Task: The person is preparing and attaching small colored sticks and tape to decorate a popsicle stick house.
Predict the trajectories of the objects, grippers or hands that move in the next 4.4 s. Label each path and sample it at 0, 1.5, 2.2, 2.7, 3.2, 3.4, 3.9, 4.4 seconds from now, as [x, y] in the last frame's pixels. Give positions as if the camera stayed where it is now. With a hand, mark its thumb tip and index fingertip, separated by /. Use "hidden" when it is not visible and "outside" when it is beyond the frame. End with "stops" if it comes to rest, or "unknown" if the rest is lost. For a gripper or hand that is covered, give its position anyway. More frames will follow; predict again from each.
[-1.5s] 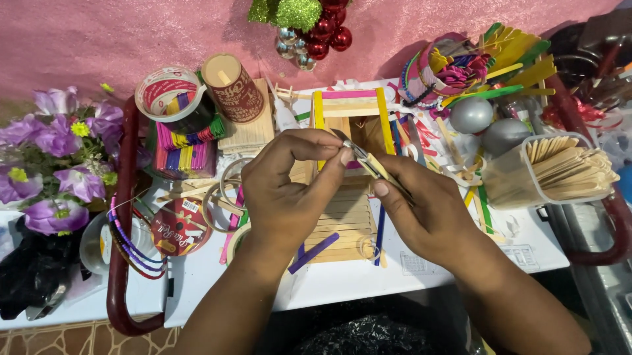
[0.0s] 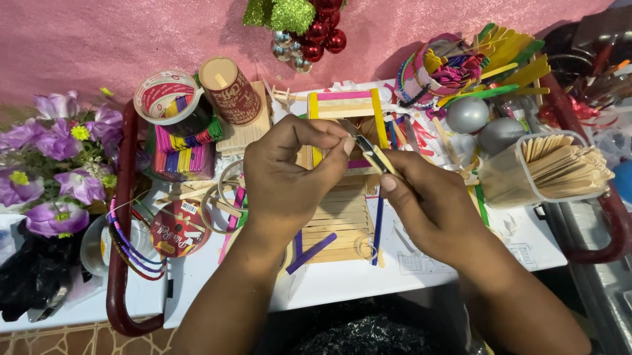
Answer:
yellow utility knife: [380, 163] [494, 110] [457, 130] [415, 195] [415, 191] [416, 191] [410, 209] [399, 250]
tiny purple stick piece: [351, 139] hidden [308, 169] [366, 208] [373, 218] [375, 221] [357, 207] [361, 216]
left hand: [345, 152]/[330, 154] [309, 154]/[300, 143] [295, 177]/[306, 165] [358, 216]/[360, 202] [371, 230]/[367, 212] [374, 234]/[370, 214] [352, 221]/[350, 202] [357, 225]/[348, 212]
right hand: [388, 182]/[374, 165] [444, 143]/[450, 135] [440, 157]/[418, 143] [380, 218]/[380, 207] [388, 223]/[382, 212] [388, 224]/[386, 217] [417, 220]/[378, 207] [396, 266]/[374, 223]

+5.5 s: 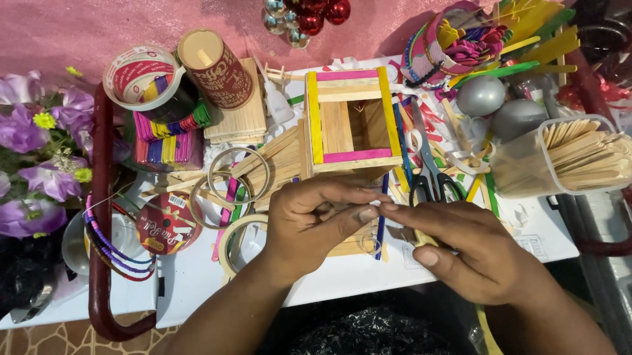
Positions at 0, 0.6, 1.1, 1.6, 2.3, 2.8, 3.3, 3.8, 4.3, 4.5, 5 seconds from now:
yellow utility knife: [423, 238] [421, 234] [404, 231] [399, 234] [400, 234] [400, 230] [410, 228] [431, 191] [448, 162] stops
tiny purple stick piece: [375, 203] [369, 207] [365, 211] [366, 215] [366, 214] [367, 213] [371, 214] [345, 217] [321, 170] [322, 153] [329, 129]
left hand: [368, 218]/[368, 202] [365, 221]/[361, 201] [360, 228]/[353, 203] [364, 231]/[357, 207] [364, 228]/[355, 210] [366, 227]/[357, 208] [370, 231]/[363, 211] [349, 232]/[331, 215] [322, 175]/[313, 165] [319, 166]/[318, 146] [320, 145]/[326, 126]
right hand: [420, 255]/[393, 215] [425, 251]/[401, 210] [412, 251]/[384, 214] [413, 251]/[377, 217] [414, 250]/[375, 214] [418, 246]/[385, 216] [421, 241]/[387, 216] [452, 168]/[443, 133] [407, 205]/[407, 196] [362, 207]/[340, 177] [370, 153]/[342, 197]

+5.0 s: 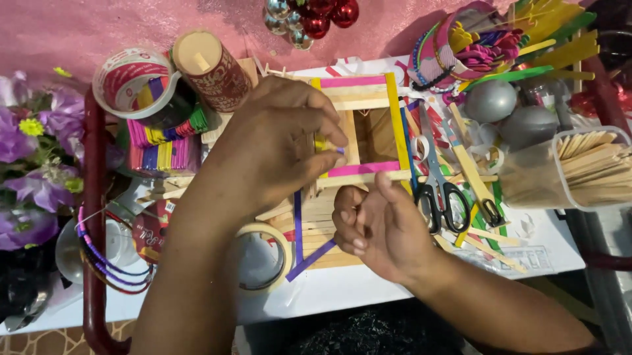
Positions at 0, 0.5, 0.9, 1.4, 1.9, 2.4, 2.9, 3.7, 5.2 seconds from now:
tiny purple stick piece: [340, 151] [338, 142] [339, 146] [338, 146] [338, 145] [338, 146] [342, 148] [342, 149] [375, 262]
left hand: [329, 167]/[336, 148] [328, 154]/[338, 139] [327, 153]/[335, 144] [323, 158]/[333, 146] [319, 152]/[338, 136] [324, 157]/[339, 142] [329, 154]/[337, 147] [330, 157]/[340, 148] [366, 272]/[360, 258]
right hand: [382, 173]/[351, 219] [369, 186]/[348, 208] [371, 196]/[350, 189] [372, 205]/[360, 226] [371, 205]/[348, 184] [371, 205]/[350, 180] [372, 208]/[356, 178] [371, 205]/[346, 225] [434, 227]/[443, 186]

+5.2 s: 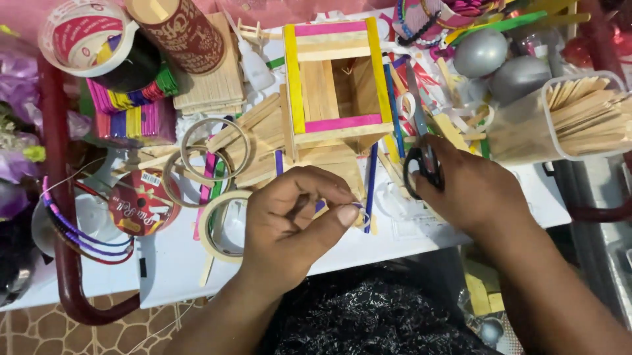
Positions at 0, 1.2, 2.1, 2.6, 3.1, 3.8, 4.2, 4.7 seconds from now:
black-handled scissors: [422, 138] [426, 233] [408, 225] [406, 228] [412, 226] [409, 225] stops
tiny purple stick piece: [357, 205] [376, 203] hidden hidden [373, 201] hidden hidden hidden
left hand: [349, 217]/[341, 201] [367, 215]/[361, 199] [367, 217]/[363, 199] [372, 219]/[370, 201] [365, 211]/[362, 190] [370, 213]/[362, 200] [364, 205]/[360, 193] [368, 212]/[345, 184]
right hand: [422, 182]/[432, 141] [425, 305]/[423, 229] [397, 268]/[418, 215] [394, 272]/[414, 224] [409, 281]/[421, 220] [398, 263]/[420, 219] [401, 274]/[413, 219] [399, 270]/[418, 222]

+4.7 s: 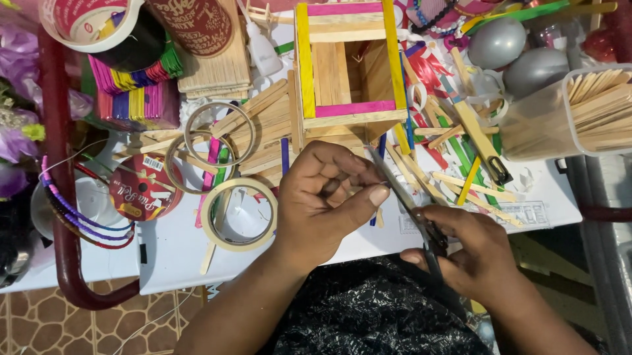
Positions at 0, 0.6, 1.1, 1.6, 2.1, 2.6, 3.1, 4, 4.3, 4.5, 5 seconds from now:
tiny purple stick piece: hidden hidden hidden [374, 182] [371, 180] hidden hidden [377, 184] [377, 194] hidden hidden
left hand: [377, 201]/[355, 171] [376, 203]/[358, 171] [372, 207]/[347, 174] [367, 200]/[361, 180] [365, 192]/[357, 169] [371, 199]/[355, 171] [376, 197]/[374, 179] [374, 200]/[355, 191] [360, 212]/[363, 196] [362, 217]/[363, 204] [366, 213]/[358, 203]
right hand: [405, 263]/[426, 215] [413, 269]/[430, 217] [417, 265]/[430, 219] [425, 271]/[433, 219] [413, 272]/[422, 219] [401, 262]/[423, 211] [396, 259]/[417, 210] [420, 273]/[432, 214] [420, 269]/[430, 216] stops

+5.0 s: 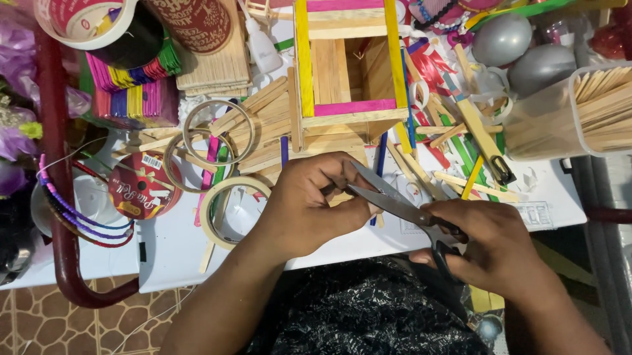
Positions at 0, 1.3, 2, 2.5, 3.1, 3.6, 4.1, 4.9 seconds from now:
black-handled scissors: [423, 218] [425, 213] [425, 213] [427, 207] [441, 206] [426, 209] [434, 208] [428, 204]
left hand: [367, 212]/[359, 201] [363, 196]/[367, 176] [374, 198]/[363, 169] [378, 197]/[358, 171] [377, 191]/[375, 178] [373, 193]/[338, 178] [379, 191]/[360, 162] [379, 190]/[358, 167]
right hand: [419, 267]/[427, 216] [422, 250]/[434, 210] [413, 256]/[431, 206] [416, 246]/[437, 200] [433, 264]/[443, 206] [419, 260]/[435, 208] [423, 256]/[441, 208] [416, 239]/[442, 200]

